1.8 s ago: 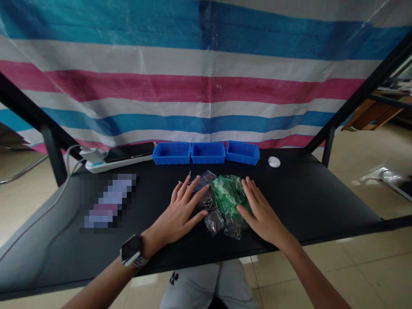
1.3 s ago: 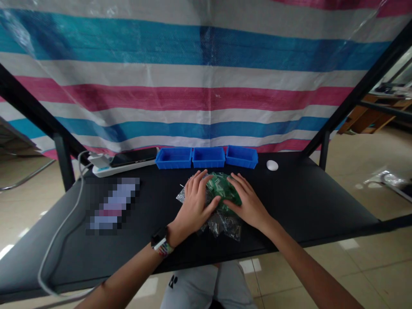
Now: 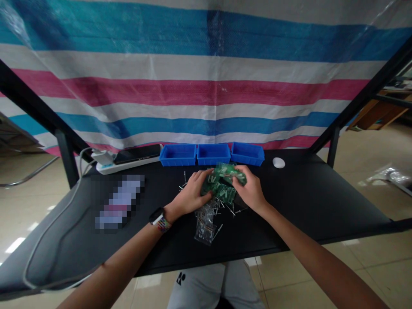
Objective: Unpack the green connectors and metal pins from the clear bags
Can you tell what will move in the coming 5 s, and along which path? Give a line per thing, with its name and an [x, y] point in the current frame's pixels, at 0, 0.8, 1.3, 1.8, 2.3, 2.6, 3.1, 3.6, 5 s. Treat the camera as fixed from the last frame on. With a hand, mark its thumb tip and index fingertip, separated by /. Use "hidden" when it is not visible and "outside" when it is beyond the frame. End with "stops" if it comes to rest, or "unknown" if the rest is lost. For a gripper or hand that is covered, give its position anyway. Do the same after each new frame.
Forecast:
pile of bagged green connectors and metal pins: [218, 191] [216, 195] [220, 190] [218, 187] [216, 186] [214, 188] [217, 186] [217, 189] [206, 193]
left hand: [211, 192]/[214, 172] [215, 191]/[219, 171] [210, 181]/[214, 171] [207, 179]/[213, 167] [204, 184]/[208, 174] [205, 189]/[205, 171] [214, 196]/[218, 172] [217, 200]/[216, 175] [235, 225]/[244, 218]
right hand: [234, 178]/[233, 170] [221, 174]/[216, 166] [202, 233]/[197, 204] [215, 195]/[206, 193] [218, 173]/[217, 171] [215, 177]/[209, 168] [232, 177]/[226, 165] [227, 185]/[222, 173] [222, 173]/[216, 169]

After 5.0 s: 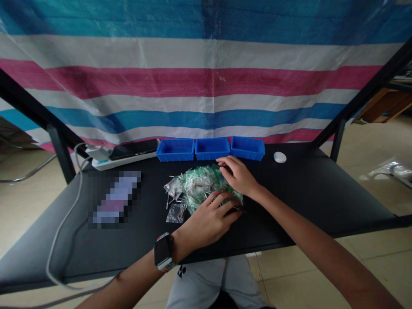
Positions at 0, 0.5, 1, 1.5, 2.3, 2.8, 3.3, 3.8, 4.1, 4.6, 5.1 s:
left hand: [233, 220]/[242, 213] [206, 170]/[209, 160] [203, 168]/[203, 154] [200, 166]/[197, 152] [198, 165]/[198, 154] [197, 165]/[199, 154] [195, 156]/[198, 148] [196, 154]/[200, 149] [197, 155]/[201, 151] [197, 156]/[196, 146] [199, 157]/[197, 148]
right hand: [220, 168]/[213, 164] [241, 154]/[234, 151] [241, 154]/[234, 153] [241, 154]/[235, 154] [241, 155]/[235, 154] [241, 155]/[235, 154] [235, 156]/[229, 147] stops

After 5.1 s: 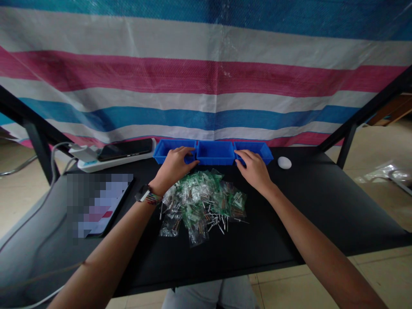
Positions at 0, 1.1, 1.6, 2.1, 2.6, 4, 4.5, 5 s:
small clear bag of metal pins: hidden hidden hidden hidden [228, 191] [225, 163] [223, 167] [226, 168]
left hand: [198, 161]/[196, 150] [199, 159]/[202, 151] [198, 159]/[201, 149] [204, 222]/[211, 191] [216, 217]/[213, 189] [227, 174]/[224, 176] [221, 179]/[220, 178] [228, 176]/[224, 178]
right hand: [237, 160]/[232, 152] [235, 159]/[230, 151] [236, 160]/[231, 150] [221, 204]/[218, 196] [222, 189]/[226, 190] [228, 167]/[232, 168] [226, 172]/[231, 173] [228, 170]/[232, 172]

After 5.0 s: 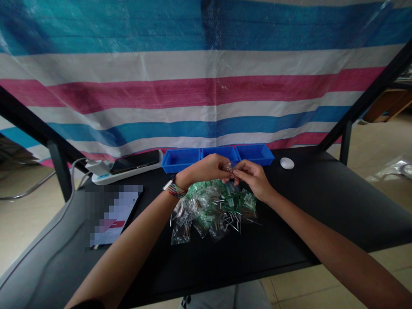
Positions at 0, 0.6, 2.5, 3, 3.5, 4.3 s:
small clear bag of metal pins: [230, 170] [231, 164] [193, 153] [186, 161] stops
left hand: [233, 178]/[229, 180] [230, 156]/[228, 168] [192, 150]/[191, 151] unknown
right hand: [233, 172]/[237, 174] [239, 167]/[235, 166] [235, 182]/[235, 180] [236, 183]/[234, 181] [237, 186]/[234, 182] [234, 177]/[240, 173]

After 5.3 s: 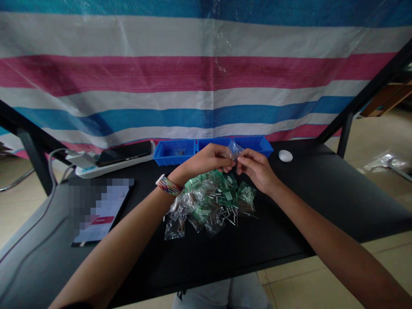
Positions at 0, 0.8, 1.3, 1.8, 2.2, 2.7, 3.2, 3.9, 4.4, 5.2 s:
small clear bag of metal pins: [235, 150] [230, 161] [228, 160] [230, 158] [231, 160] [230, 159] [233, 158] [230, 158] [183, 136] hidden
small clear bag of green connectors: hidden hidden hidden hidden hidden hidden hidden hidden [230, 181] [230, 162]
left hand: [236, 166]/[233, 168] [231, 169]/[223, 174] [233, 169]/[231, 172] [232, 168]/[227, 171] [233, 157]/[220, 171] [231, 157]/[230, 164] [233, 159]/[229, 162] [228, 153]/[227, 159] [184, 135]/[183, 136] [221, 156]/[217, 160]
right hand: [237, 159]/[240, 162] [231, 167]/[233, 165] [231, 167]/[233, 162] [234, 163]/[234, 162] [235, 160]/[239, 160] [234, 163]/[236, 161] [239, 156]/[236, 155] [235, 161]/[234, 157] [228, 189]/[224, 181] [236, 156]/[235, 160]

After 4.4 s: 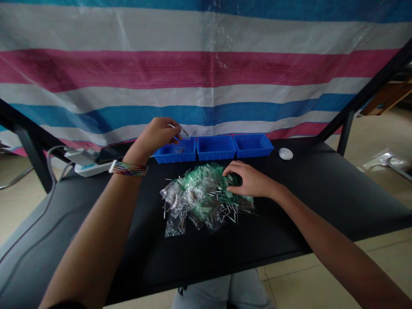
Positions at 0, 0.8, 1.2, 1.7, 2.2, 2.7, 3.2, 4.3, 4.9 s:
small clear bag of metal pins: [183, 133] hidden hidden hidden [179, 147] stops
small clear bag of green connectors: [230, 179] [230, 160] [230, 152] [232, 152] [228, 154] [230, 150] [228, 153] [228, 154] [231, 151]
left hand: [184, 132]/[183, 133] [222, 153]/[217, 158] [228, 159]/[226, 153] [229, 159]/[223, 159] [225, 163]/[219, 162] [226, 147]/[213, 168] [226, 150]/[226, 155] [229, 147]/[228, 158] [231, 151]/[226, 152]
right hand: [228, 187]/[224, 178] [236, 154]/[235, 157] [235, 157]/[235, 154] [231, 160]/[234, 159] [233, 158]/[233, 158] [235, 155]/[237, 154] [238, 157]/[236, 147] [238, 158]/[232, 157] [240, 153]/[238, 147]

